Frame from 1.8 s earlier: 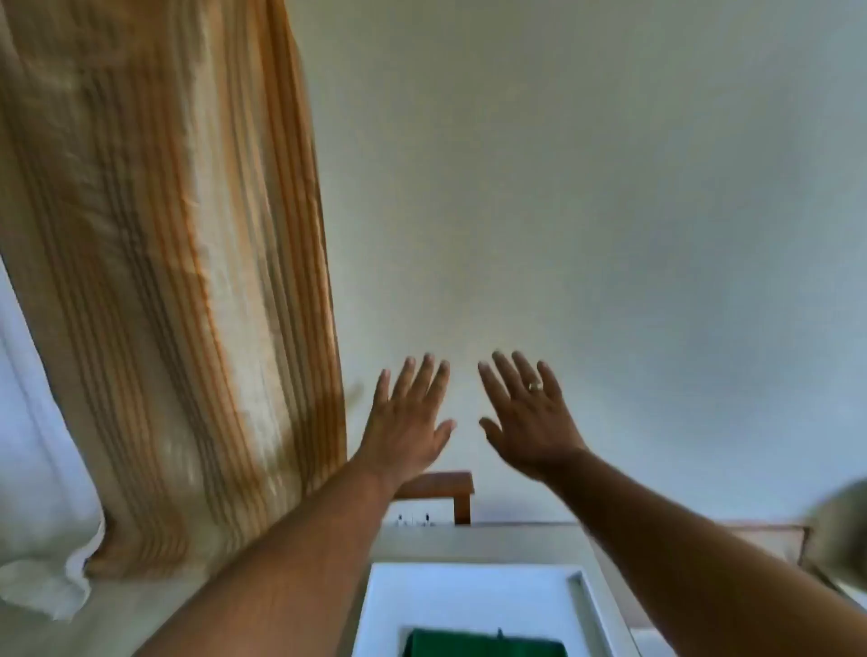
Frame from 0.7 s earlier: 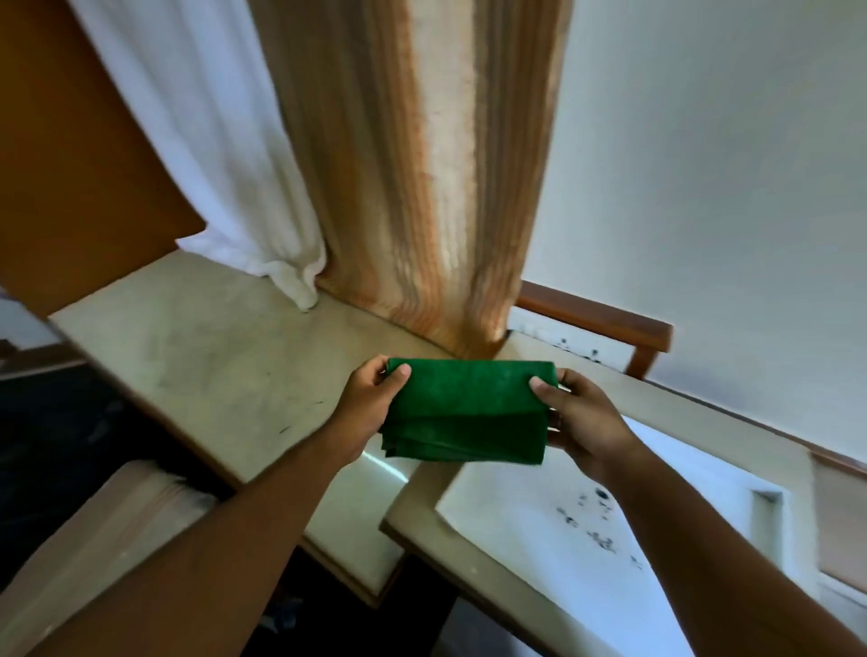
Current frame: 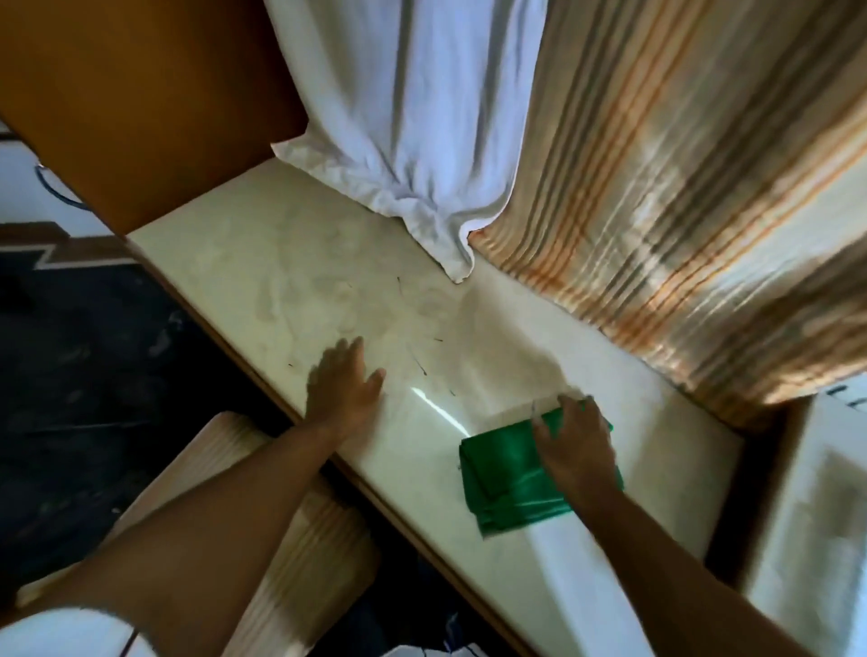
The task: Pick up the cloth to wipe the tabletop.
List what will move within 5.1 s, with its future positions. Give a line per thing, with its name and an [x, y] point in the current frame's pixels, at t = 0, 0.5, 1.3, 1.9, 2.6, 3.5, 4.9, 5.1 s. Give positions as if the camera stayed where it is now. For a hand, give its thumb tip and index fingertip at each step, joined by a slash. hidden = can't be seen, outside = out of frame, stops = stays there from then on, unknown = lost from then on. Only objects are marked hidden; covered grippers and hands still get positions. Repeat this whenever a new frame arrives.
green folded cloth: [528, 469] [454, 453] [479, 479] [462, 409] [455, 348] [568, 575] [386, 300] [388, 277]
left hand: [379, 371]/[356, 342] [365, 364]/[333, 340] [361, 361]/[331, 340] [359, 361]/[332, 339] [362, 367]/[334, 342] [365, 369]/[337, 343] [280, 280]/[264, 262] [280, 281]/[264, 262]
right hand: [534, 415]/[559, 400] [423, 431]/[449, 386] [448, 478]/[423, 434] [433, 409]/[416, 372] [441, 337]/[445, 311] [537, 541]/[552, 493] [379, 305]/[378, 276] [383, 277]/[395, 249]

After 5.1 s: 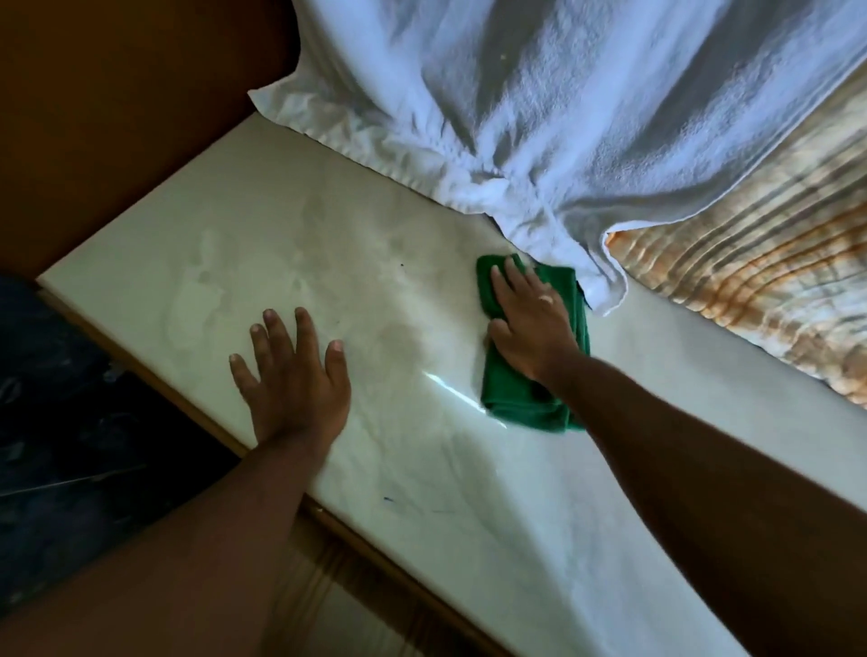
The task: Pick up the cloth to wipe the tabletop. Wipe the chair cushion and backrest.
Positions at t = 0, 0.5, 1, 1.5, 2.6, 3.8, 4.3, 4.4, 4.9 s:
green folded cloth: [534, 344] [430, 430] [523, 493] [361, 398] [454, 316] [660, 596] outside outside outside
left hand: [332, 348]/[295, 313] [321, 343]/[289, 311] [243, 320]/[203, 288] [242, 321]/[205, 290] [242, 322]/[206, 290] [625, 538]/[608, 497] outside outside outside
right hand: [492, 323]/[496, 271] [387, 436]/[351, 375] [480, 506]/[451, 432] [304, 395]/[295, 334] [399, 300]/[395, 256] outside/[701, 650] outside outside outside/[262, 624]

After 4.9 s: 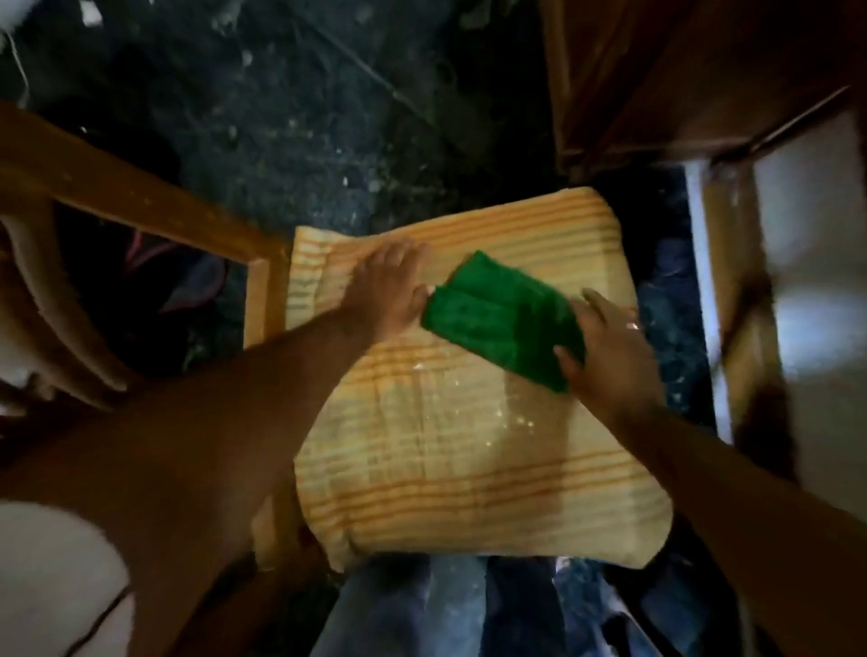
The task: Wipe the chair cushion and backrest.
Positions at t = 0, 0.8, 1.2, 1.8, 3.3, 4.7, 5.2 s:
green folded cloth: [504, 320] [508, 322] [458, 470] [478, 435] [589, 301] [496, 260] [556, 378]
left hand: [427, 288]/[418, 247] [406, 280]/[409, 237] [408, 281]/[413, 237] [408, 278]/[409, 236] [402, 317]/[379, 269] [405, 253]/[408, 221] [439, 357]/[428, 306]
right hand: [555, 353]/[568, 299] [480, 330]/[476, 288] [438, 512]/[410, 470] [451, 467]/[436, 425] [557, 316]/[563, 278] [476, 279]/[466, 233] [535, 404]/[517, 356]

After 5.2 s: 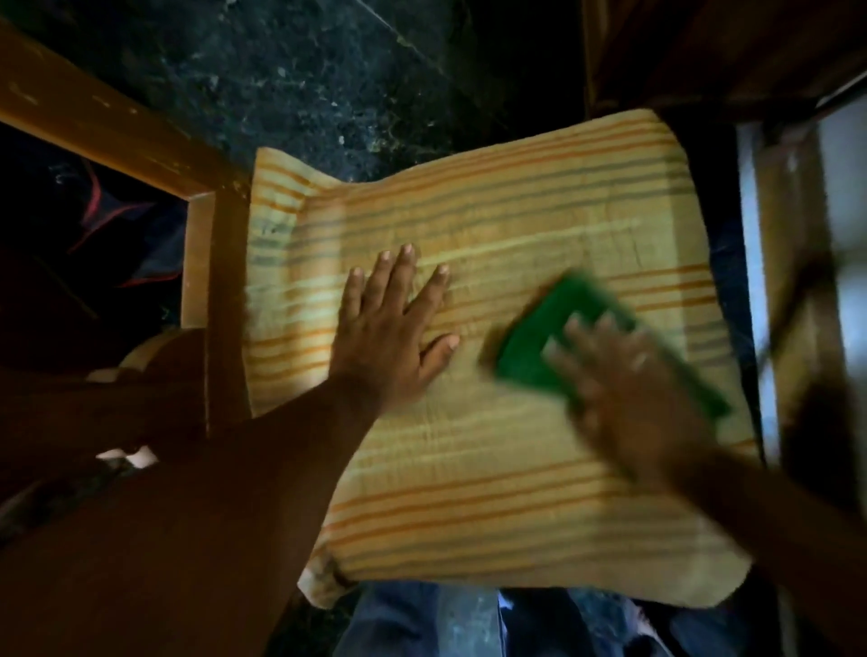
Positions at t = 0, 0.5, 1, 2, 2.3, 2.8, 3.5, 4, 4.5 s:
green folded cloth: [603, 366] [566, 441] [527, 520] hidden hidden hidden hidden hidden hidden
left hand: [448, 337]/[435, 270] [446, 335]/[437, 270] [487, 552]/[449, 449] unknown

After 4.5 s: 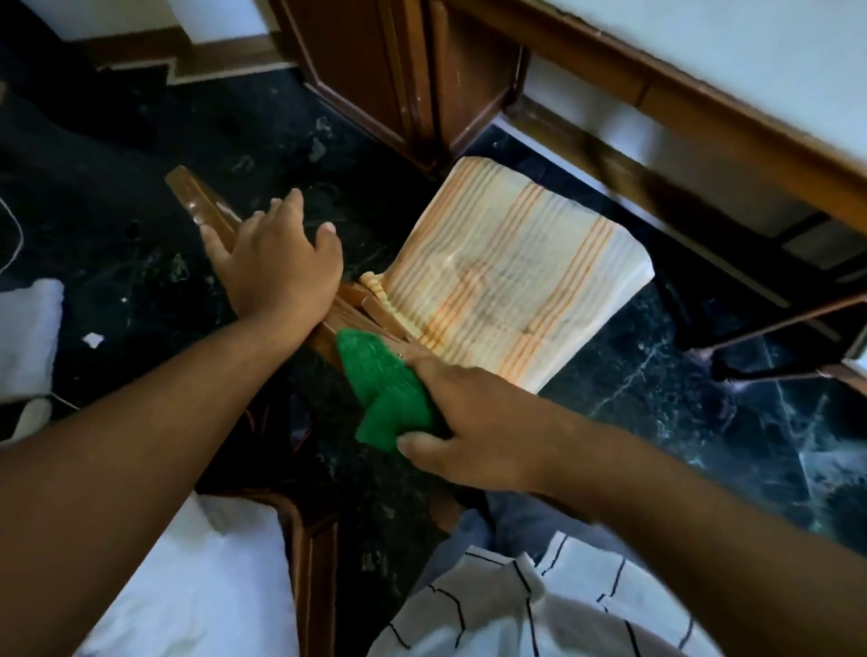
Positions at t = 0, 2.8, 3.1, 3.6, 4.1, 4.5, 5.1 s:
green folded cloth: [393, 393] [294, 303] [232, 259] [279, 316] [280, 317] [206, 215] [338, 358]
left hand: [326, 221]/[291, 189] [198, 115]/[194, 96] [111, 105]/[106, 67] [263, 278]/[267, 264] [286, 291]/[278, 278] [205, 164]/[212, 186] [375, 335]/[370, 347]
right hand: [393, 437]/[408, 392] [281, 350]/[269, 254] [186, 264]/[206, 179] [306, 291]/[332, 259] [310, 278]/[344, 238] [348, 267]/[353, 231] [356, 366]/[401, 395]

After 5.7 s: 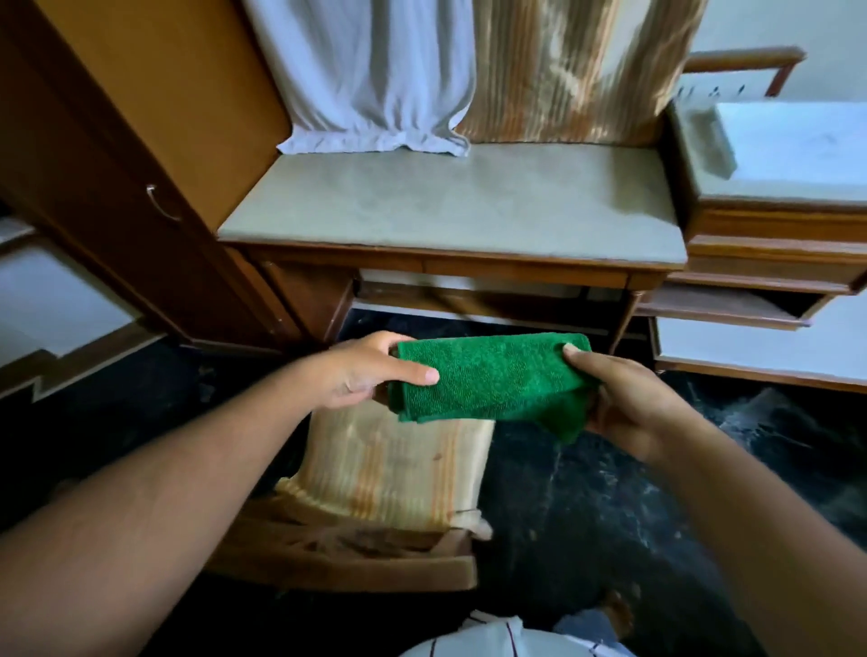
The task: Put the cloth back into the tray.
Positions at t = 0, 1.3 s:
green folded cloth: [494, 381] [827, 145]
left hand: [434, 385]/[433, 360] [782, 115]/[763, 116]
right hand: [561, 351]/[549, 359] outside

